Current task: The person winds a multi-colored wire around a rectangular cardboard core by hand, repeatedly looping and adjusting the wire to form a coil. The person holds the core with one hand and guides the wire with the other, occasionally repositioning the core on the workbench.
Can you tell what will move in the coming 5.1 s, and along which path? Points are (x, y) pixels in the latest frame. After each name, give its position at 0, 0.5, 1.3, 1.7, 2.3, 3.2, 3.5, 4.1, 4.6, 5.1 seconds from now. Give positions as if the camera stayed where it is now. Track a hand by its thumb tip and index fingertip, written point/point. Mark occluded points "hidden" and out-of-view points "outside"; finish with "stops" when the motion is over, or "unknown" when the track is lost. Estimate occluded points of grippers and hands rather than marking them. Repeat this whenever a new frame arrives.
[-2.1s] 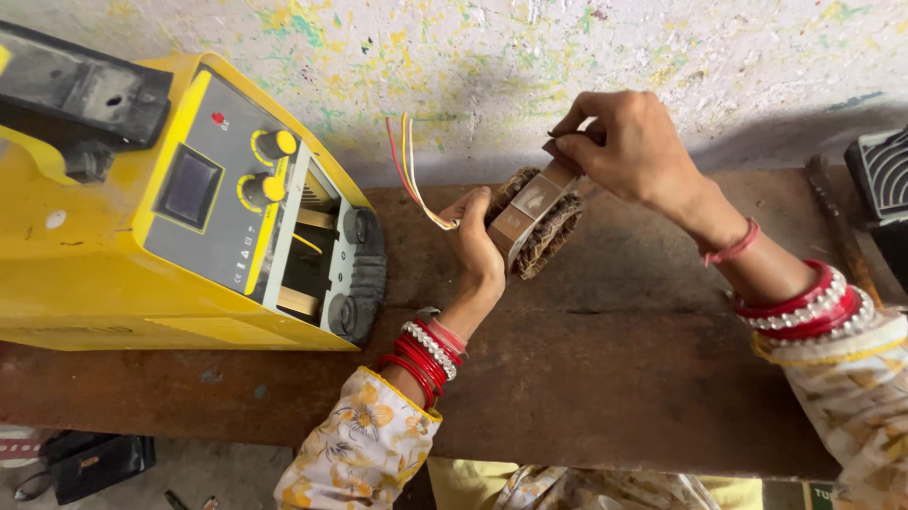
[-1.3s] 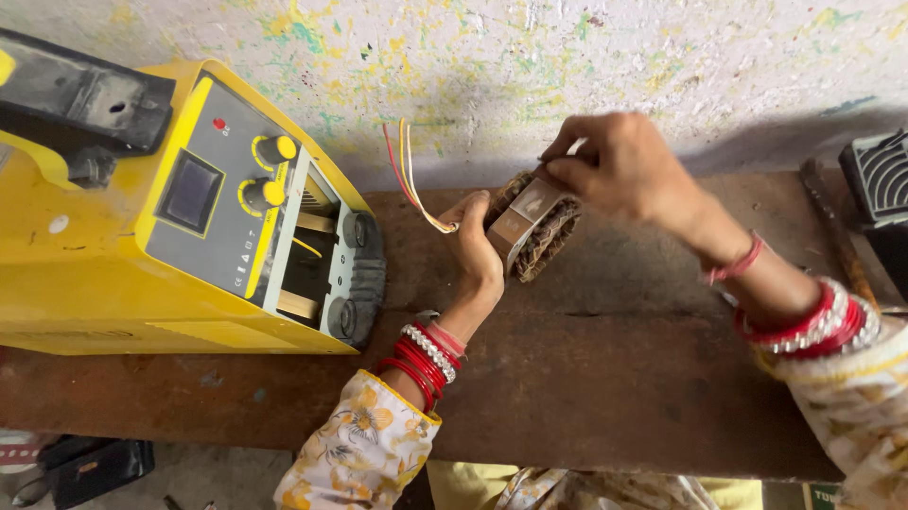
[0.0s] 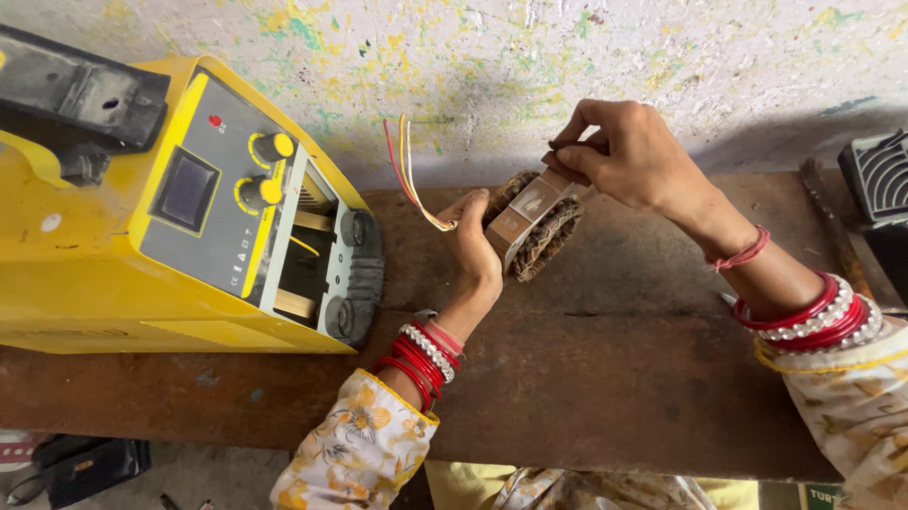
small piece of dark sandpaper: (563, 167) (557, 161) (551, 170) (548, 175) (574, 157) (572, 168) (566, 179) (569, 179) (573, 176) (570, 186)
left hand: (478, 195)/(489, 194) (478, 194)/(489, 199) (478, 197)/(488, 198) (479, 192)/(490, 209) (481, 195)/(494, 199) (480, 184)/(490, 184) (458, 181)/(434, 161) (572, 227)/(535, 174) (562, 254)/(539, 168) (568, 251)/(526, 172)
right hand: (565, 158)/(565, 153) (560, 153)/(560, 155) (555, 149)/(555, 146) (560, 150)/(559, 150) (574, 143)/(577, 133) (567, 154)/(567, 145) (560, 170)/(555, 150) (565, 170)/(559, 149) (571, 166)/(564, 143) (569, 172)/(567, 159)

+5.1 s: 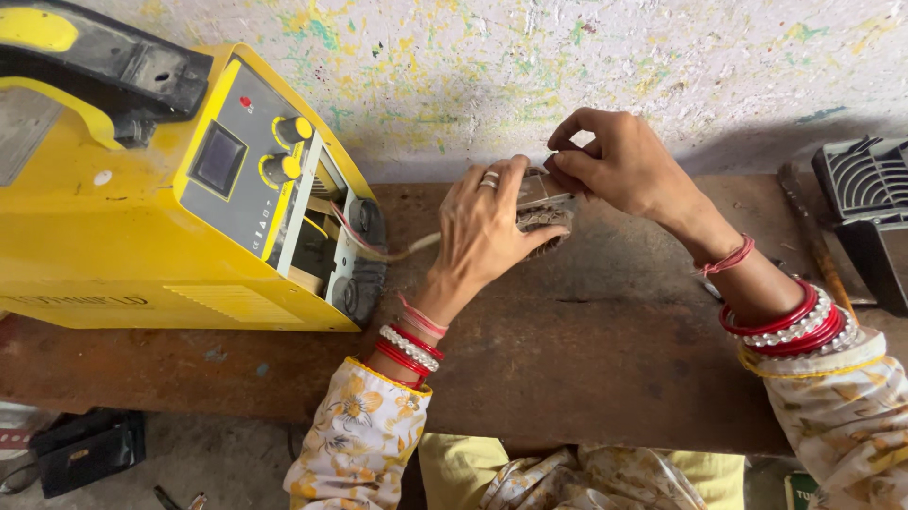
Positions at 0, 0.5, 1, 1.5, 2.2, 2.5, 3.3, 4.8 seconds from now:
small piece of dark sandpaper: (562, 171) (547, 170) (556, 172) (540, 164) (546, 160) (596, 127) (559, 162) (563, 161)
right hand: (561, 158)/(560, 148) (552, 157)/(554, 152) (555, 171)/(557, 167) (549, 152)/(549, 152) (544, 145)/(547, 144) (590, 113)/(589, 103) (550, 144)/(561, 143) (567, 142)/(569, 148)

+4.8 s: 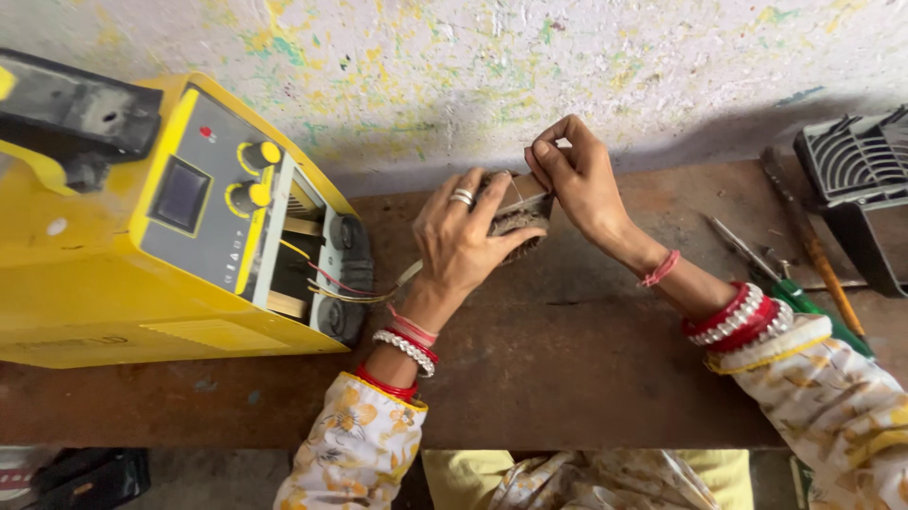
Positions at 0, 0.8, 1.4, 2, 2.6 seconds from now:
small piece of dark sandpaper: (539, 166) (540, 167) (578, 145) (541, 162) (535, 164)
right hand: (541, 146)/(544, 152) (540, 144)/(543, 150) (578, 124)/(576, 133) (535, 157)/(533, 136) (527, 151)/(517, 142)

